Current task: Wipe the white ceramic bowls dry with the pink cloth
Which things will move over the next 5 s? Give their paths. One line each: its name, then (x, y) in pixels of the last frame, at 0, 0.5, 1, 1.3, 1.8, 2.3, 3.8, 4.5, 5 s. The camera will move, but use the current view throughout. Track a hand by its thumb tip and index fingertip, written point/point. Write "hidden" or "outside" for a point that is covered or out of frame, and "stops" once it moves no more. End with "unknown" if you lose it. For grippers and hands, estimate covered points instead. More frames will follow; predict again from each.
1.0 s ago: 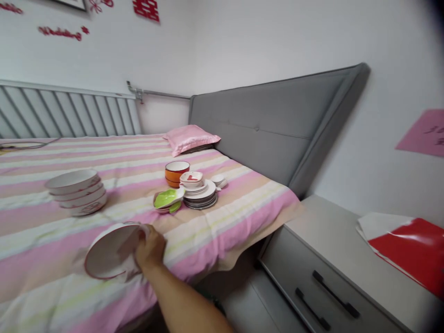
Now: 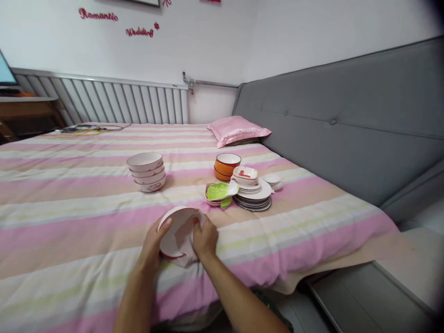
white ceramic bowl with red rim: (179, 231) (176, 228) (177, 230) (178, 231) (179, 233) (181, 232) (183, 226) (185, 226) (187, 226)
pale pink cloth: (187, 242) (188, 242) (185, 245) (186, 244) (188, 245) (189, 245) (194, 228) (200, 220) (205, 214)
left hand: (175, 218)/(178, 212) (167, 213)/(170, 211) (162, 218)/(168, 215) (166, 221)/(171, 218) (172, 224)/(171, 215) (175, 224)/(172, 215) (173, 222)/(172, 219) (181, 223)/(175, 214) (187, 226)/(177, 213)
right hand: (198, 218)/(196, 214) (188, 221)/(192, 211) (195, 217)/(200, 205) (197, 213)/(195, 207) (197, 211)/(195, 207) (199, 210)/(195, 206) (177, 251)/(171, 255) (182, 249)/(180, 231) (182, 244)/(191, 217)

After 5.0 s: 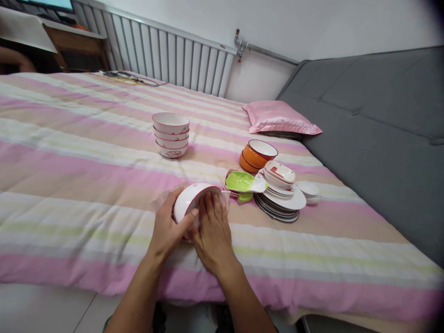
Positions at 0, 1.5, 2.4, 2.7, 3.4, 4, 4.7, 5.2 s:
white ceramic bowl with red rim: (197, 208) (193, 204) stops
pale pink cloth: (219, 201) (207, 212) (192, 231) (192, 229) (193, 235) (192, 228) (195, 225) (195, 217)
left hand: (197, 208)/(189, 189) (188, 196)/(185, 191) (184, 196)/(184, 191) (177, 193)/(181, 192) (175, 193)/(178, 196) (176, 193)/(181, 194) (180, 196)/(183, 191) (181, 195)/(181, 191)
right hand: (186, 225)/(202, 198) (185, 233)/(174, 227) (192, 225)/(205, 202) (191, 225)/(196, 209) (210, 214)/(207, 210) (193, 224)/(190, 228) (204, 211)/(200, 218) (189, 219)/(184, 222)

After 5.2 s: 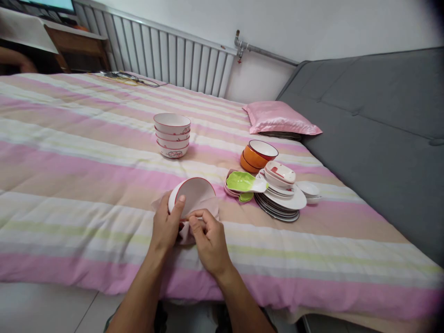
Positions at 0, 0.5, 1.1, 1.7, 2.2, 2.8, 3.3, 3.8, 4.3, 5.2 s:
pale pink cloth: (197, 216) (204, 211) (193, 227) (196, 218) (204, 213) (201, 212) (196, 214) (202, 212) stops
right hand: (191, 218)/(186, 221) (188, 230)/(180, 228) (202, 228)/(191, 214) (193, 232)/(187, 235) (185, 234)/(181, 234) (189, 235)/(182, 223) (188, 236)/(185, 219) (190, 236)/(178, 224) stops

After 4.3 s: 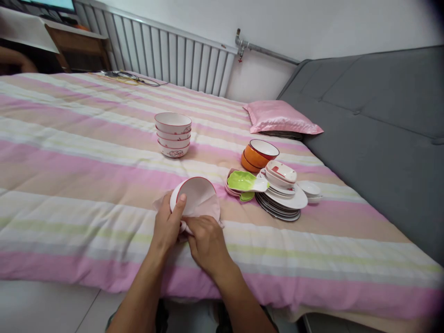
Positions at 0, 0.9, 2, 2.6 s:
right hand: (192, 234)/(178, 221) (191, 234)/(180, 220) (192, 234)/(187, 218) (193, 237)/(180, 226)

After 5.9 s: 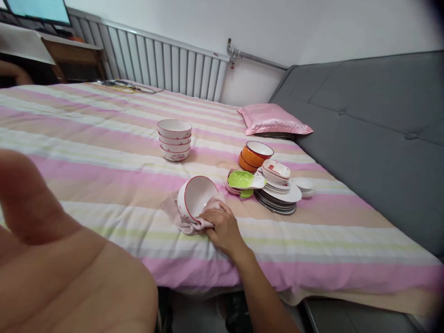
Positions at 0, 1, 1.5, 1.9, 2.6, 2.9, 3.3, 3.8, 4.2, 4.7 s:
white ceramic bowl with red rim: (198, 199) (198, 198) (199, 199) (199, 199) (204, 191) (204, 191) (200, 196) (190, 200) (196, 197) (192, 199)
pale pink cloth: (197, 221) (198, 222) (198, 222) (197, 223) (208, 208) (207, 208) (206, 205) (205, 206) stops
right hand: (205, 227)/(196, 221) (205, 226)/(197, 221) (205, 226)/(197, 221) (205, 226)/(197, 221) (202, 216)/(198, 220) (202, 215)/(198, 221) (197, 224)/(186, 215) (192, 227)/(182, 218) (189, 226)/(183, 219) (177, 235)/(177, 219)

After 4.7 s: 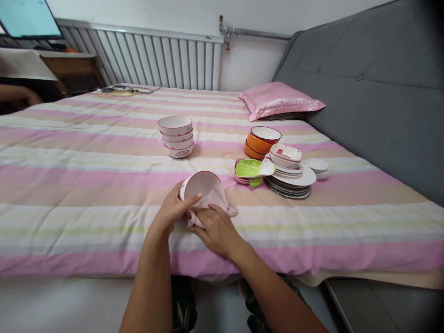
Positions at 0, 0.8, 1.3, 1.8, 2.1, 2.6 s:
right hand: (190, 228)/(188, 213) (192, 230)/(198, 209) (188, 232)/(200, 211) (183, 239)/(192, 224) (187, 231)/(196, 211) (189, 232)/(202, 200)

